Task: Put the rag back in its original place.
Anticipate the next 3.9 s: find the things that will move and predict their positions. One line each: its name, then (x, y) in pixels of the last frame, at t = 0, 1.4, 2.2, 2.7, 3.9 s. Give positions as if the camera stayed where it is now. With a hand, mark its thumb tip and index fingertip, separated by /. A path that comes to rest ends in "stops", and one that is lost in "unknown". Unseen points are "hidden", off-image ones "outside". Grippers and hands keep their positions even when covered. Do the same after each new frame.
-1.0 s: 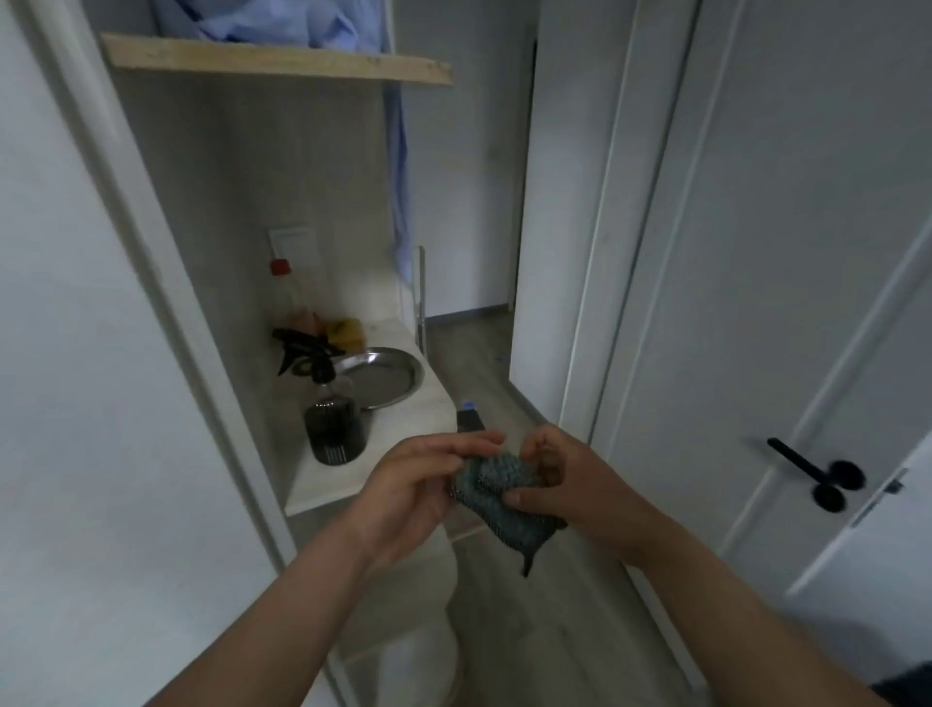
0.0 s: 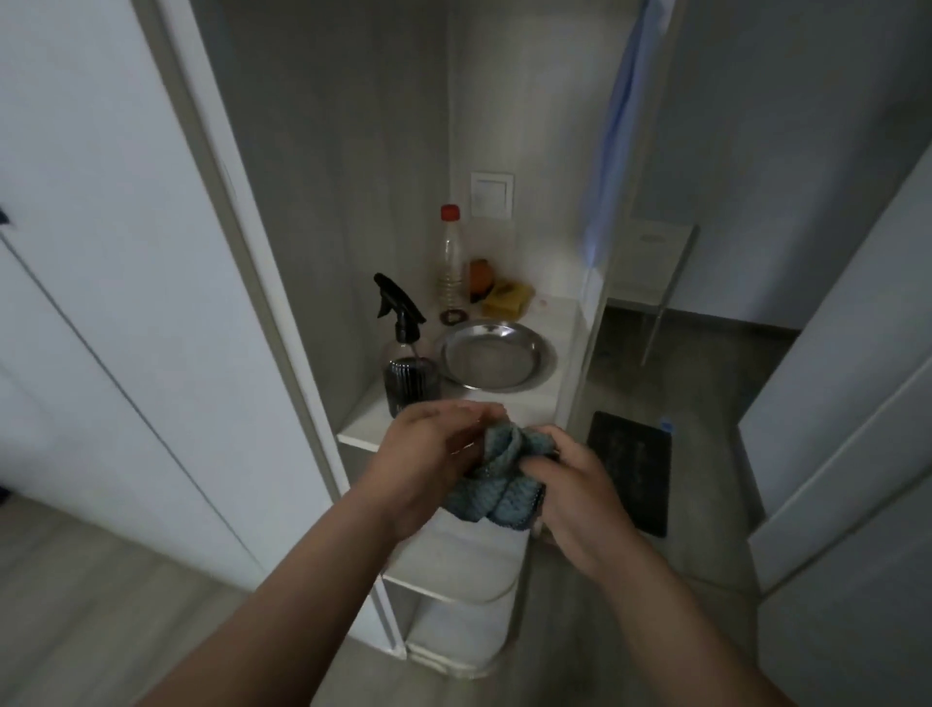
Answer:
teal knitted rag: (499, 477) (473, 516) (465, 467) (481, 465) (504, 445)
left hand: (487, 419)/(501, 420) (458, 485)/(476, 469) (425, 418)/(431, 440) (438, 446)/(443, 425) (494, 439)/(486, 428)
right hand: (517, 463)/(508, 453) (524, 458)/(482, 461) (506, 452)/(498, 435) (512, 448)/(517, 437) (505, 443)/(495, 417)

